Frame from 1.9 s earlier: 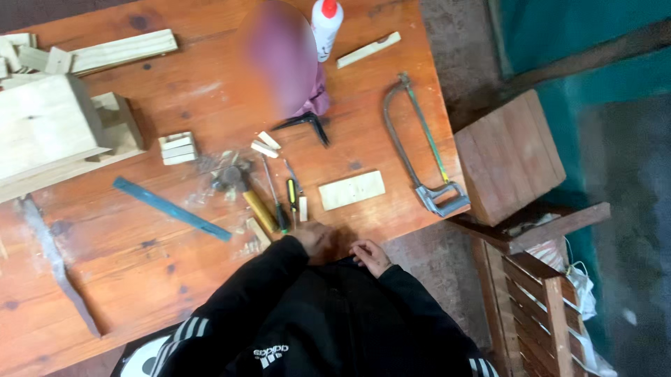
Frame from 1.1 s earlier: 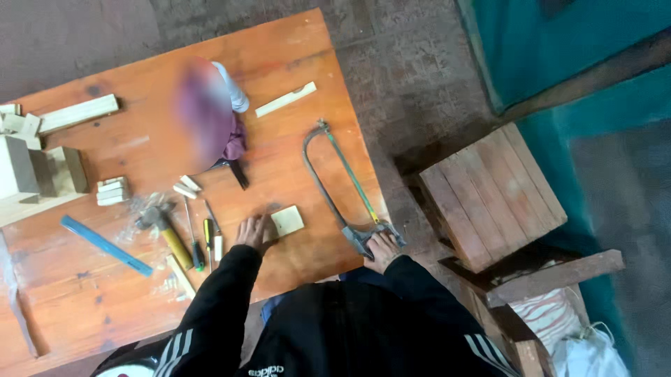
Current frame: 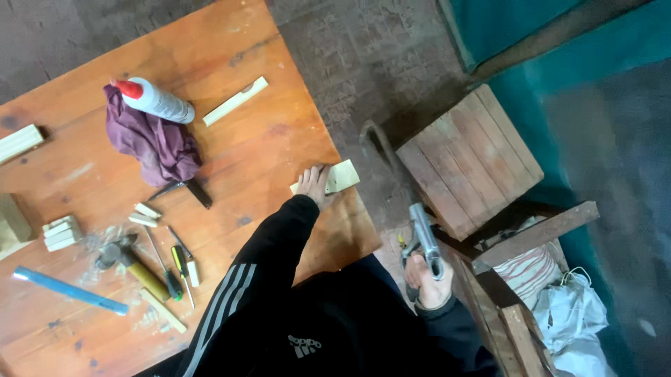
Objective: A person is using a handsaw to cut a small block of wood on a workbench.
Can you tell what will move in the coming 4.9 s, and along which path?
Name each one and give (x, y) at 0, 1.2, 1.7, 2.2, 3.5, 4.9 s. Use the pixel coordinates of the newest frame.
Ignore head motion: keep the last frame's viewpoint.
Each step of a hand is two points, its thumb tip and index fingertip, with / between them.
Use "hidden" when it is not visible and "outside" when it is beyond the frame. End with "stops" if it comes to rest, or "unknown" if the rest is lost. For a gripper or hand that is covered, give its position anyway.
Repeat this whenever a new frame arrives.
metal hacksaw with grey handle: (406, 199) (365, 162) (370, 171) (371, 171) (358, 152) (366, 160)
right hand: (414, 255)/(419, 281) (377, 216)/(389, 210) (378, 220)/(388, 219) (384, 225)/(394, 224) (371, 205)/(380, 203) (372, 208)/(382, 219)

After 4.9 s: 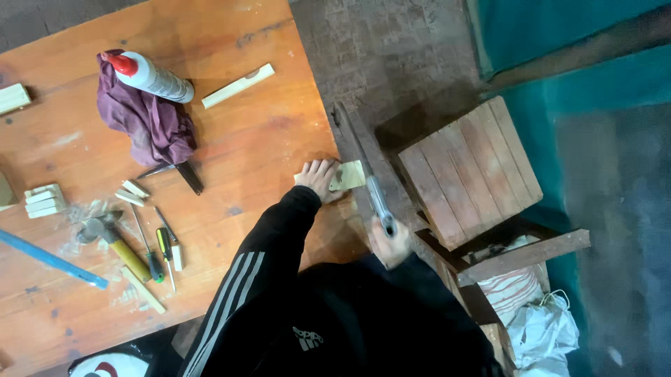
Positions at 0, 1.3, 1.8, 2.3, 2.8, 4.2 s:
metal hacksaw with grey handle: (367, 171) (353, 147) (358, 161) (379, 203) (362, 161) (362, 171)
left hand: (341, 191)/(337, 164) (345, 191)/(335, 173) (345, 188)/(335, 176) (347, 198)/(339, 187) (346, 200)/(340, 188) (345, 206)/(339, 187)
right hand: (367, 218)/(375, 230) (360, 186)/(366, 201) (367, 205)/(374, 223) (386, 252)/(406, 253) (367, 198)/(372, 213) (367, 214)/(378, 230)

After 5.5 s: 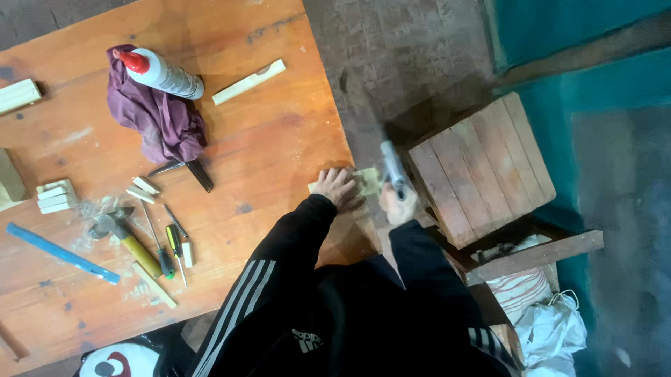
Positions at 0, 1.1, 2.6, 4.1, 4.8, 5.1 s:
metal hacksaw with grey handle: (382, 139) (389, 199) (386, 204) (380, 193) (374, 174) (383, 197)
right hand: (386, 185)/(387, 189) (394, 260)/(397, 262) (390, 262)/(401, 264) (393, 242)/(410, 243) (379, 223)/(388, 225) (398, 249)/(413, 248)

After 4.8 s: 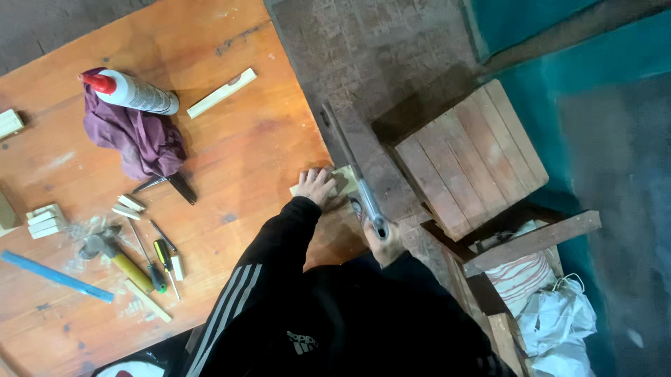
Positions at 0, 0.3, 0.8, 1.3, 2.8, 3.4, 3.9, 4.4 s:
metal hacksaw with grey handle: (355, 171) (368, 193) (361, 175) (354, 166) (364, 172) (379, 199) (370, 178) (346, 147)
right hand: (364, 219)/(373, 220) (387, 244)/(402, 242) (370, 225)/(365, 228) (364, 212)/(361, 212) (375, 216)/(379, 230) (390, 259)/(395, 267) (378, 231)/(383, 232) (352, 187)/(362, 199)

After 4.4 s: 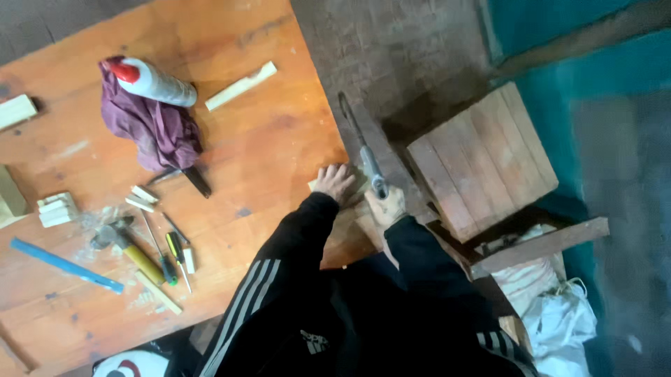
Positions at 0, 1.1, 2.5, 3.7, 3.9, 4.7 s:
metal hacksaw with grey handle: (363, 147) (365, 144) (367, 141) (385, 155) (388, 158) (423, 211)
small flat rectangular wood block: (342, 183) (342, 183) (344, 184) (348, 197) (346, 194) (340, 169)
left hand: (352, 190)/(351, 179) (361, 199)/(349, 180) (358, 198)/(350, 182) (363, 194)/(359, 192) (358, 190)/(355, 187) (348, 167)/(344, 154)
right hand: (368, 188)/(377, 200) (375, 185)/(378, 199) (375, 186)/(378, 192) (393, 204)/(393, 211) (399, 209)/(405, 219) (444, 272)/(448, 289)

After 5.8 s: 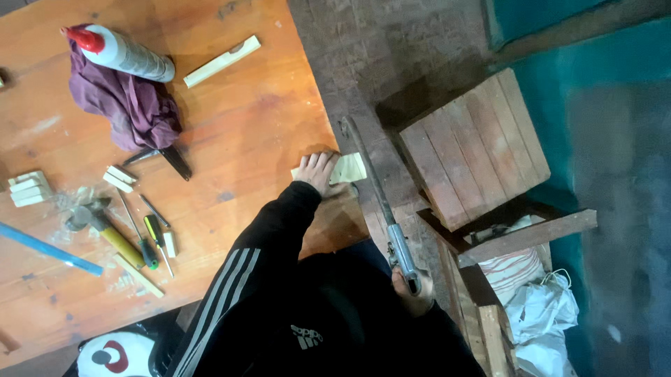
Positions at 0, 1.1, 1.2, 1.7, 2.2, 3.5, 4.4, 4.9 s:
metal hacksaw with grey handle: (382, 205) (368, 167) (363, 155) (378, 193) (382, 195) (374, 175) (353, 125) (354, 130)
left hand: (349, 185)/(335, 152) (345, 187)/(337, 158) (342, 187)/(338, 157) (346, 182)/(335, 154) (347, 184)/(331, 154) (348, 177)/(336, 165) (349, 192)/(338, 176) (351, 193)/(338, 179)
right hand: (394, 276)/(397, 271) (383, 219)/(391, 225) (371, 201)/(378, 222) (387, 253)/(398, 258) (392, 252)/(390, 265) (376, 233)/(387, 237) (357, 164)/(359, 174) (359, 183)/(364, 193)

